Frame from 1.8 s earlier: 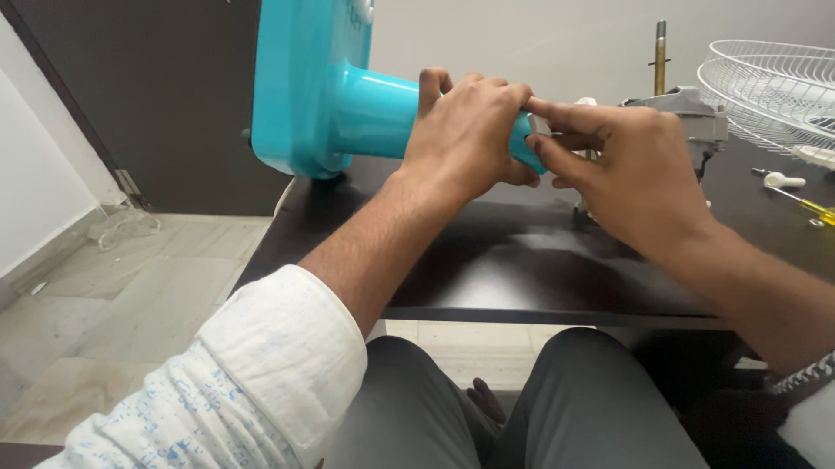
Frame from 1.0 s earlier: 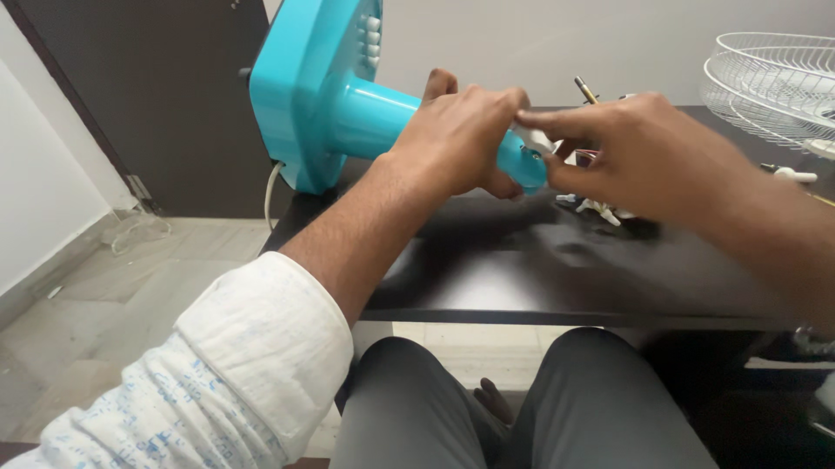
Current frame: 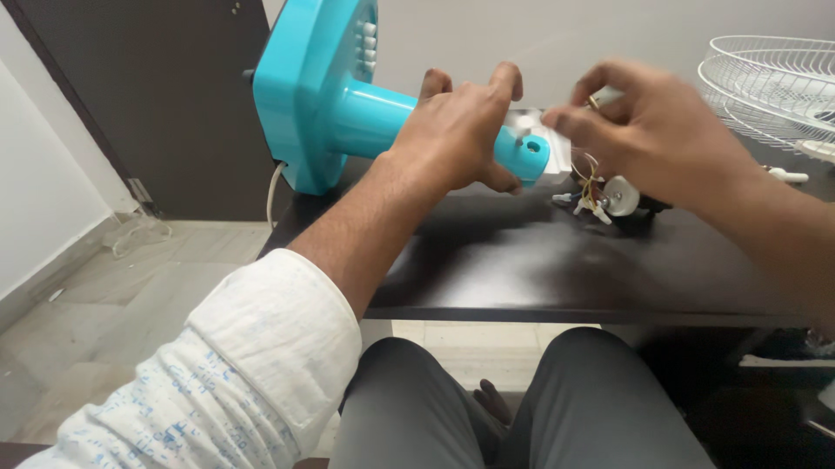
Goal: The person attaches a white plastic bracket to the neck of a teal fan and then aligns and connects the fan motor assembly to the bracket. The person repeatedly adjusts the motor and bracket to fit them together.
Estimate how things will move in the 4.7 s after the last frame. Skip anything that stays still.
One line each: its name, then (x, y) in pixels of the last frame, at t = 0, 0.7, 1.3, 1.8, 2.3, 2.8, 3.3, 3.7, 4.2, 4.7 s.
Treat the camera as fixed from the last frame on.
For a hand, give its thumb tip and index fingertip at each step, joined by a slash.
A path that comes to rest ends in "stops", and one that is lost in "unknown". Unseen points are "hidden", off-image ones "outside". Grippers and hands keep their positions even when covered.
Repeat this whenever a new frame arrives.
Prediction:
teal fan base with neck: (350, 115) (349, 115) (352, 114) (346, 110) (342, 107) (332, 111) (344, 111) (349, 117) stops
fan motor with white bracket: (626, 185) (626, 185) (629, 181) (645, 153) (655, 141) (670, 156) (688, 135) (686, 149) (694, 157) (699, 176)
white wing knob screw: (524, 124) (530, 127) (538, 129) (538, 116) (538, 105) (545, 72) (548, 102) (554, 108) (558, 108) (562, 106)
left hand: (507, 201)/(509, 92) (507, 199)/(511, 93) (510, 195)/(519, 99) (519, 172)/(527, 75) (517, 158)/(520, 87) (531, 131)/(540, 50) (526, 161)/(534, 81) (528, 165)/(526, 97) (535, 165)/(535, 91) (540, 186)/(533, 114)
right hand: (555, 124)/(583, 107) (547, 132)/(577, 106) (558, 205)/(551, 108) (577, 174)/(579, 96) (568, 171)/(597, 108) (562, 95)/(512, 134) (593, 107)/(557, 163) (586, 98)/(539, 132) (591, 94)/(536, 140) (588, 114)/(534, 152)

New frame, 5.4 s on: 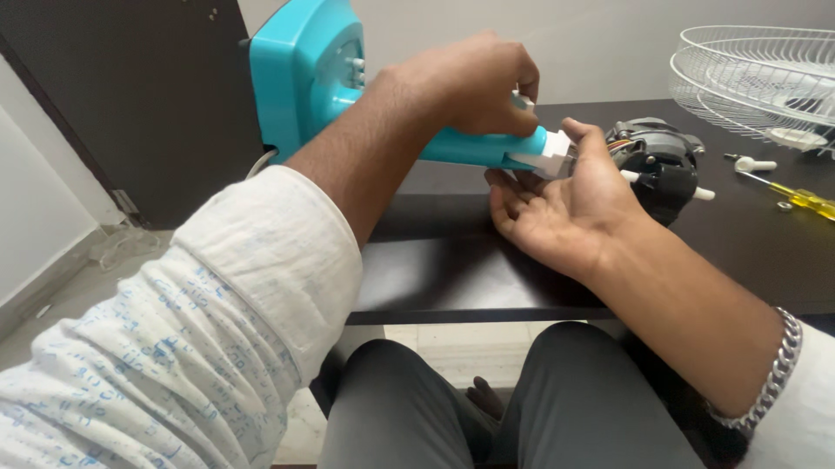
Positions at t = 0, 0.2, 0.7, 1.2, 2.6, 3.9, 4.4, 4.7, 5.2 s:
teal fan base with neck: (339, 111) (339, 111) (338, 112) (327, 103) (251, 111) (322, 108) (318, 128) (322, 136) (323, 136)
fan motor with white bracket: (652, 164) (646, 177) (633, 179) (633, 179) (633, 179) (620, 175) (637, 164) (649, 149) (653, 150)
white wing knob screw: (522, 102) (527, 110) (526, 116) hidden (499, 21) (661, 108) (696, 114) (718, 112) (735, 102)
long metal bolt: hidden hidden hidden hidden (725, 165) hidden (815, 181) stops
left hand: (517, 125)/(520, 101) (516, 129)/(517, 114) (515, 146)/(520, 117) (507, 154)/(478, 144) (508, 31)/(494, 20) (483, 186)/(472, 128) (489, 201)/(486, 134) (503, 194)/(506, 129) (504, 190)/(504, 126)
right hand: (563, 121)/(508, 149) (552, 130)/(502, 158) (545, 139)/(500, 173) (539, 163)/(499, 204) (741, 173)/(746, 161) (581, 172)/(648, 118) (617, 190)/(677, 119) (620, 199)/(693, 119) (649, 162)/(707, 111)

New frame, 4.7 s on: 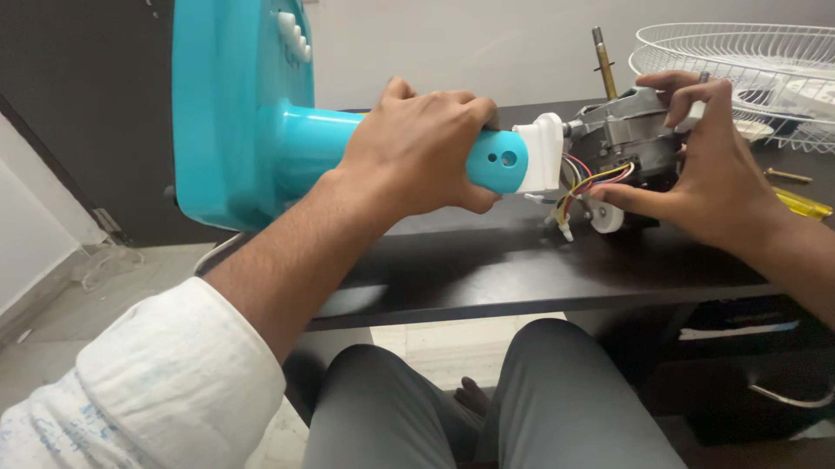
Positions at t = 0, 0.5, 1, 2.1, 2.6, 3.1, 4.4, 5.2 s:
fan motor with white bracket: (626, 151) (630, 152) (631, 147) (635, 156) (660, 161) stops
white wing knob screw: (693, 112) (710, 101) (695, 100) (690, 90) (724, 96) (678, 81) (506, 141) (501, 138)
left hand: (481, 201)/(482, 134) (482, 197)/(479, 131) (486, 198)/(486, 131) (491, 182)/(484, 116) (493, 183)/(485, 108) (494, 192)/(489, 113) (500, 189)/(491, 116) (497, 189)/(492, 124)
right hand: (599, 202)/(669, 119) (627, 163)/(682, 111) (620, 145)/(672, 104) (604, 179)/(670, 99) (630, 146)/(694, 100) (639, 135)/(661, 80) (506, 133)/(514, 138) (505, 120)/(510, 136)

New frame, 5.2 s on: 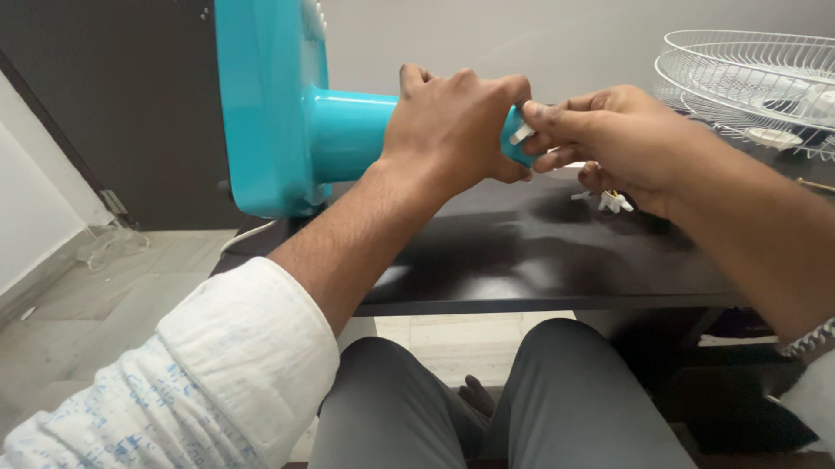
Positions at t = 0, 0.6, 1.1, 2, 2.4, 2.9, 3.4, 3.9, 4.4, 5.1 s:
teal fan base with neck: (318, 130) (317, 132) (319, 133) (318, 132) (315, 125) (317, 128) (310, 127) (305, 127) (305, 109) (315, 109)
fan motor with white bracket: (701, 148) (701, 148) (701, 148) (701, 148) (701, 148) (682, 173) (714, 158) hidden (648, 121) (605, 105)
white wing knob screw: (524, 130) (526, 127) (522, 134) (522, 130) (518, 122) (517, 127) (508, 130) (508, 97) (506, 69) (504, 109)
left hand: (517, 182)/(515, 117) (516, 175)/(514, 77) (515, 177)/(517, 44) (519, 175)/(522, 56) (519, 177)/(521, 97) (514, 183)/(519, 106) (508, 186)/(516, 109) (514, 146)/(513, 70) (515, 107)/(520, 34) (501, 154)/(508, 85)
right hand: (530, 112)/(533, 129) (532, 175)/(578, 144) (544, 167)/(570, 174) (567, 142)/(595, 168) (658, 123)/(725, 85) (660, 146)/(701, 120) (676, 149)/(725, 91) (703, 84)/(757, 27) (667, 64)/(673, 29) (632, 107)/(657, 63)

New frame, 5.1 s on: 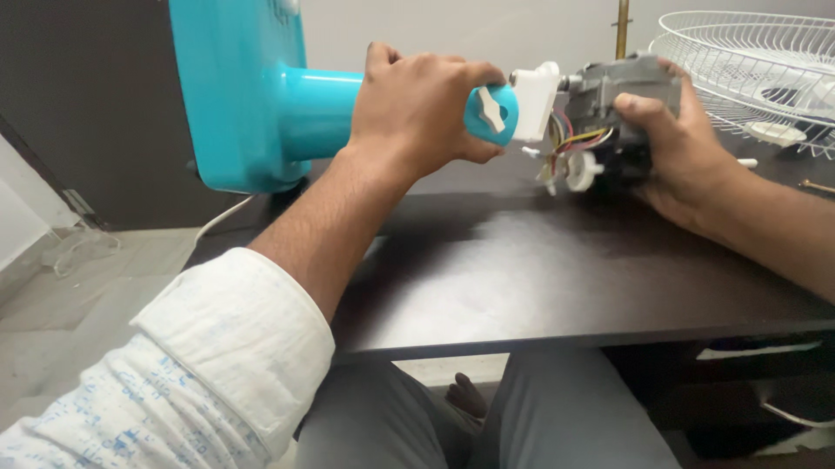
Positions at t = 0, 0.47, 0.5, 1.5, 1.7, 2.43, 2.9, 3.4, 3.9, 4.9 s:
teal fan base with neck: (290, 109) (288, 113) (290, 114) (303, 101) (298, 97) (312, 105) (300, 105) (307, 102) (299, 101) (301, 106)
fan motor with white bracket: (616, 120) (607, 122) (607, 122) (601, 133) (612, 137) (625, 141) (637, 135) (642, 125) (644, 118) (644, 113)
white wing knob screw: (491, 109) (491, 119) (492, 119) (489, 115) (482, 125) (504, 107) (493, 95) stops
left hand: (489, 156)/(495, 84) (487, 161)/(496, 94) (488, 162)/(497, 94) (518, 147)/(487, 85) (479, 173)/(494, 92) (471, 156)/(492, 74) (472, 150)/(478, 70) (468, 146)/(503, 108) (466, 135)/(477, 72) (471, 141)/(480, 61)
right hand: (623, 106)/(646, 60) (631, 84)/(646, 63) (633, 83)/(646, 64) (649, 61)/(637, 78) (650, 63)/(635, 78) (667, 57)/(643, 74) (664, 63)/(654, 70) (645, 67)/(643, 71) (644, 72)/(642, 71) (672, 57)/(671, 56)

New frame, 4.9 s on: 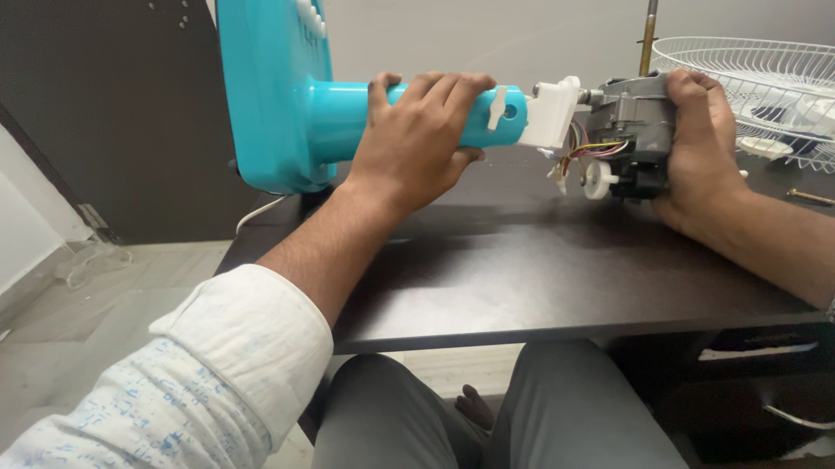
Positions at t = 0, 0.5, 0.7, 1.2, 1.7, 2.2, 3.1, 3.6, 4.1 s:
white wing knob screw: (497, 108) (507, 110) (510, 113) (509, 109) (509, 107) (498, 102) (512, 110) (509, 121) (505, 109)
left hand: (477, 154)/(486, 79) (481, 158)/(495, 89) (482, 160)/(497, 88) (482, 154)/(511, 91) (480, 153)/(491, 88) (479, 152)/(524, 117) (478, 158)/(508, 124) (475, 154)/(515, 117) (480, 153)/(489, 86)
right hand: (669, 75)/(669, 74) (672, 70)/(664, 73) (673, 68)/(664, 71) (666, 73)/(661, 72) (667, 71)/(660, 72) (664, 72)/(659, 73) (673, 63)/(658, 72) (676, 60)/(654, 74) (686, 62)/(650, 63)

